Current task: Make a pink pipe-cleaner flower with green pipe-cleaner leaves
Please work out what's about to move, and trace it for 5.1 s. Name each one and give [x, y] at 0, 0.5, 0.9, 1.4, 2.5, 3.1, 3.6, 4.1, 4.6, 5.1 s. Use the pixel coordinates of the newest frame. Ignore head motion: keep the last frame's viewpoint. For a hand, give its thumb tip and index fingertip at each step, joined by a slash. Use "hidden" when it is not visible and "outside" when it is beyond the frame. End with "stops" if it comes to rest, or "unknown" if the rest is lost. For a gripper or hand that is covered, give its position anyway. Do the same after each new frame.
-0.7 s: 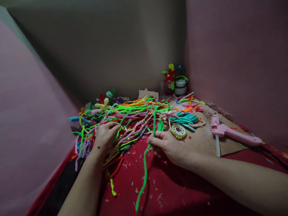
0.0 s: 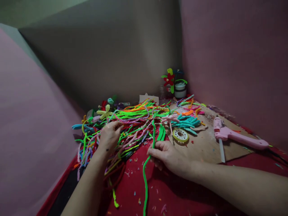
green pipe cleaner: [148, 159] [150, 158] [150, 158] [150, 154] [150, 151] [153, 150] [169, 106] hidden hidden hidden
left hand: [123, 126]/[125, 126] [129, 116]/[131, 117] [130, 120]/[132, 120] [148, 113]/[150, 116] [151, 100]/[152, 101] [148, 97]/[147, 95] [136, 118]/[135, 108] [132, 122]/[134, 119] [132, 125]/[135, 120] [133, 127]/[135, 122]
right hand: [148, 150]/[153, 157] [148, 155]/[153, 161] [148, 156]/[153, 162] [148, 156]/[151, 162] [148, 156]/[155, 161] [150, 151]/[159, 159] [164, 109]/[161, 111] [153, 113]/[152, 111] [141, 114]/[141, 114] [138, 116]/[139, 115]

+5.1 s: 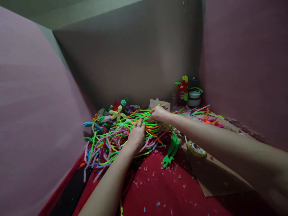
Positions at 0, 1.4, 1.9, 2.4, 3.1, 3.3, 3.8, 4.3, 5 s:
green pipe cleaner: hidden [165, 121] [169, 128] [167, 135] [172, 140] [170, 138] [168, 137] [168, 138] [171, 139]
green pipe cleaner: hidden [153, 109] [152, 125] [143, 122] [161, 136] [162, 137] [163, 139] [162, 141] [162, 143]
left hand: [143, 131]/[145, 126] [147, 128]/[145, 123] [155, 128]/[157, 130] [147, 125]/[146, 122] [166, 142]/[165, 145] [168, 142]/[164, 142] [170, 143]/[169, 145] [169, 145]/[168, 144] [169, 146]/[170, 146]
right hand: [150, 120]/[151, 119] [153, 112]/[155, 113] [159, 133]/[158, 134] [165, 137]/[158, 134] [167, 143]/[167, 143] [166, 142]/[169, 145] [171, 140]/[169, 143] [167, 143]/[168, 148] [167, 141]/[172, 152]

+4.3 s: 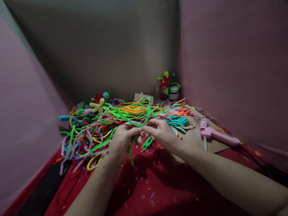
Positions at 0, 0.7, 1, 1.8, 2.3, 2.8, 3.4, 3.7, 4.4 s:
green pipe cleaner: [144, 124] [147, 124] [148, 124] [144, 126] [139, 131] [133, 130] [133, 128] [132, 130] [137, 130]
green pipe cleaner: [139, 126] [139, 128] [145, 135] [142, 130] [138, 130] [133, 130] [133, 128] [132, 130] [137, 130]
right hand: [143, 128]/[145, 132] [143, 126]/[147, 135] [145, 127]/[148, 135] [143, 134]/[140, 139] [141, 136]/[144, 143] [143, 140]/[143, 146] [156, 142]/[153, 150] [159, 149]/[156, 155] [136, 132]/[136, 137]

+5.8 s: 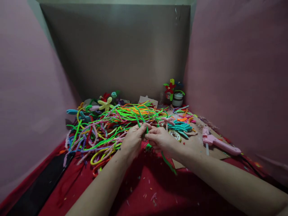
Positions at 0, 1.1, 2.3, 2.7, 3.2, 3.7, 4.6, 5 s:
green pipe cleaner: [147, 130] [139, 140] [145, 139] [144, 131] [144, 129] [150, 122] [150, 118] [146, 129]
green pipe cleaner: [147, 130] [138, 140] [145, 139] [144, 131] [144, 129] [150, 122] [150, 118] [146, 129]
left hand: [150, 124]/[151, 129] [107, 111]/[109, 114] [136, 138]/[134, 140] [132, 130]/[130, 133] [132, 126]/[131, 128] [137, 124]/[135, 127] [153, 128]/[153, 121] [148, 126]/[147, 124]
right hand: [144, 137]/[150, 140] [145, 145]/[149, 149] [153, 144]/[155, 147] [155, 135]/[162, 138] [156, 133]/[164, 137] [168, 118]/[171, 124] [147, 118]/[147, 120] [143, 134]/[146, 140]

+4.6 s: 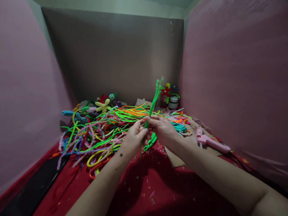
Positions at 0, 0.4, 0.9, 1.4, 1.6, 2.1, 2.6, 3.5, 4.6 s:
green pipe cleaner: [148, 119] [144, 129] [145, 130] [146, 129] [146, 129] [147, 128] [150, 127] [145, 136] [149, 135]
green pipe cleaner: [148, 119] [144, 129] [145, 130] [146, 128] [146, 129] [147, 128] [149, 128] [144, 136] [149, 135]
left hand: [152, 128]/[151, 121] [146, 126]/[146, 125] [147, 125]/[140, 128] [146, 126]/[142, 127] [145, 128]/[144, 125] [147, 127]/[144, 130] [149, 130]/[154, 127] [147, 138]/[141, 141] [151, 136]/[144, 143]
right hand: [146, 118]/[146, 121] [142, 134]/[145, 139] [146, 133]/[146, 137] [148, 131]/[149, 135] [147, 131]/[150, 135] [148, 128]/[149, 134] [152, 128]/[155, 132] [151, 142]/[149, 146] [153, 139]/[155, 150]

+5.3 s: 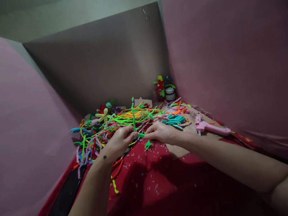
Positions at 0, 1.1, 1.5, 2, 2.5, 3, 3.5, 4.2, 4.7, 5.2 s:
green pipe cleaner: [140, 135] [145, 141] [143, 138] [146, 139] [150, 143] [144, 141] [144, 141] [143, 138] stops
green pipe cleaner: [139, 135] [145, 141] [143, 138] [145, 140] [150, 143] [144, 141] [144, 141] [143, 138] [141, 139] [143, 139]
left hand: [140, 134]/[134, 140] [141, 138]/[139, 142] [140, 136]/[139, 138] [142, 132]/[141, 134] [144, 132]/[144, 136] [138, 130]/[137, 136] [139, 130]/[137, 136] [139, 130]/[135, 135] [136, 129]/[134, 131] [143, 133]/[139, 138]
right hand: [144, 139]/[150, 144] [149, 140]/[150, 146] [142, 141]/[145, 145] [141, 137]/[143, 142] [142, 139]/[142, 143] [144, 145]/[144, 151] [144, 146]/[144, 151] [145, 144]/[145, 150] [145, 146]/[145, 151] [145, 144]/[143, 147]

